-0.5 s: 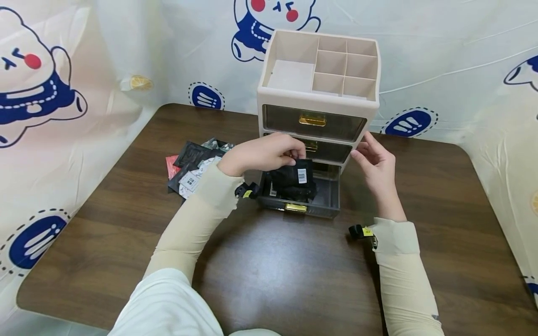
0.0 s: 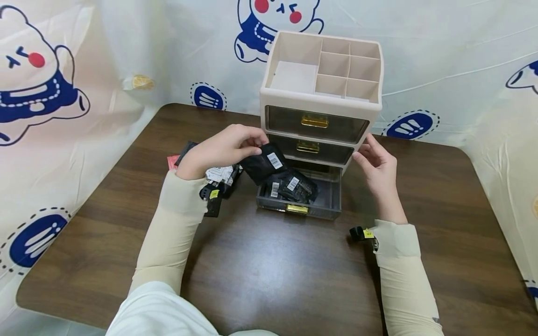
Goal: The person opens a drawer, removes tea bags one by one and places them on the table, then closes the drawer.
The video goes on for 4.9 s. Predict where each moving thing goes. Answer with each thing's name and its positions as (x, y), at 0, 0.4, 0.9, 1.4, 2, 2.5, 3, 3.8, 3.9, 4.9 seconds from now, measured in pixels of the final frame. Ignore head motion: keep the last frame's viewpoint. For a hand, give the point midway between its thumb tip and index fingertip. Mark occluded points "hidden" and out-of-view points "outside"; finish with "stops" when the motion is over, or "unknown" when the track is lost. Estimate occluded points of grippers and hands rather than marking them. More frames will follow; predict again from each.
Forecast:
black tea bag with barcode: (264, 163) (239, 156) (220, 154) stops
left hand: (255, 150) (224, 145) (203, 144) (196, 145) (194, 141) (252, 144) (306, 164) (316, 185) (316, 186) (304, 183)

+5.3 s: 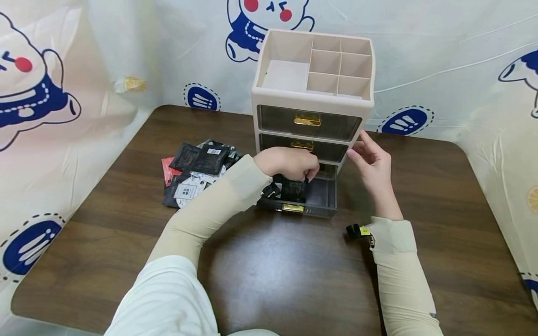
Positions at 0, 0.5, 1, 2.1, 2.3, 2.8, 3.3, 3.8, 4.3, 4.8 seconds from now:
black tea bag with barcode: (291, 189) (288, 188) (277, 181) (225, 178) (219, 182) (209, 186) (226, 199) stops
left hand: (296, 177) (295, 173) (283, 163) (219, 158) (212, 162) (205, 164) (206, 156) (243, 153) (288, 164) (290, 177)

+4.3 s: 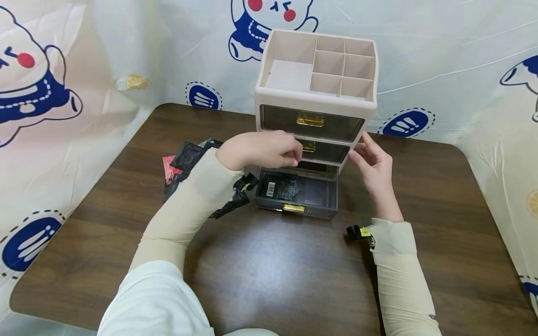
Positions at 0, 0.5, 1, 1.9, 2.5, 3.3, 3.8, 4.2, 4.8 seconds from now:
black tea bag with barcode: (281, 189) (281, 189) (284, 189) (286, 187) (286, 188) (281, 170) (249, 161) (228, 170) (218, 172)
left hand: (290, 164) (292, 177) (294, 180) (289, 183) (285, 187) (282, 162) (244, 153) (224, 160) (214, 157)

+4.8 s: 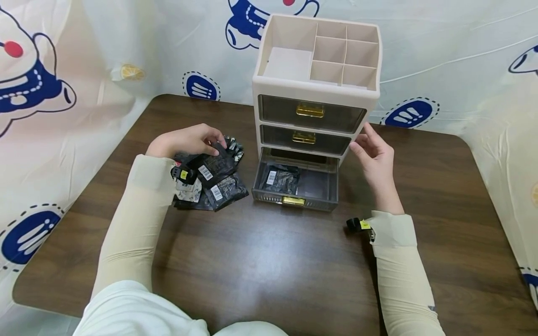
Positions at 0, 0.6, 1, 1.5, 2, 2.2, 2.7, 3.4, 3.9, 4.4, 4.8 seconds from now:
black tea bag with barcode: (214, 166) (222, 201) stops
black tea bag with barcode: (282, 179) (282, 179) (282, 179) (282, 179) (282, 179) (282, 179) (282, 181) (282, 182) (282, 181) (281, 179) (279, 168)
left hand: (212, 150) (217, 143) (239, 151) (281, 163) (295, 164) (295, 170) (284, 169) (285, 177) (289, 173) (288, 170) (283, 161)

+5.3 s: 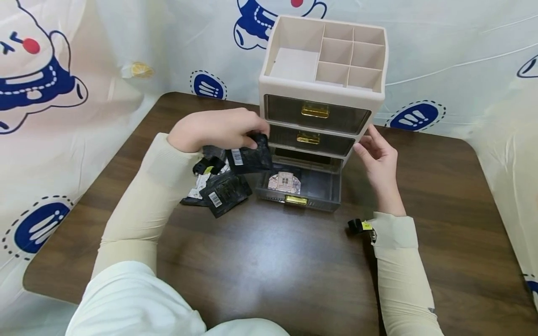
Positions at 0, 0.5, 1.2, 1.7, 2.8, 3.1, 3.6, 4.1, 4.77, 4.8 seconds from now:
black tea bag with barcode: (250, 156) (221, 162) (215, 172) (209, 173) stops
left hand: (250, 147) (218, 149) (213, 154) (236, 145) (296, 168) (294, 171) (286, 180) (289, 176) (293, 177) (293, 177)

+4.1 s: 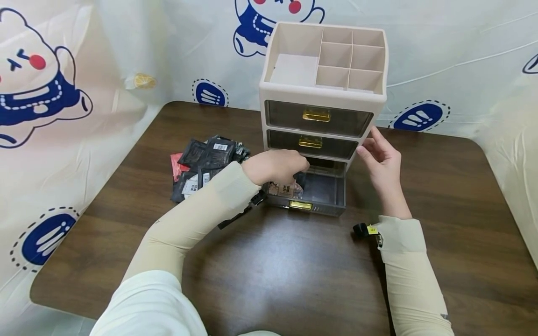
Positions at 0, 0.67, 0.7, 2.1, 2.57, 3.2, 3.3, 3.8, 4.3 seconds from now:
black tea bag with pink label: (287, 187) (288, 186) (288, 186) (225, 155) (215, 155) (218, 165) stops
left hand: (292, 181) (296, 182) (296, 182) (217, 145) (203, 144) (207, 146) (208, 145) (256, 167) (288, 208)

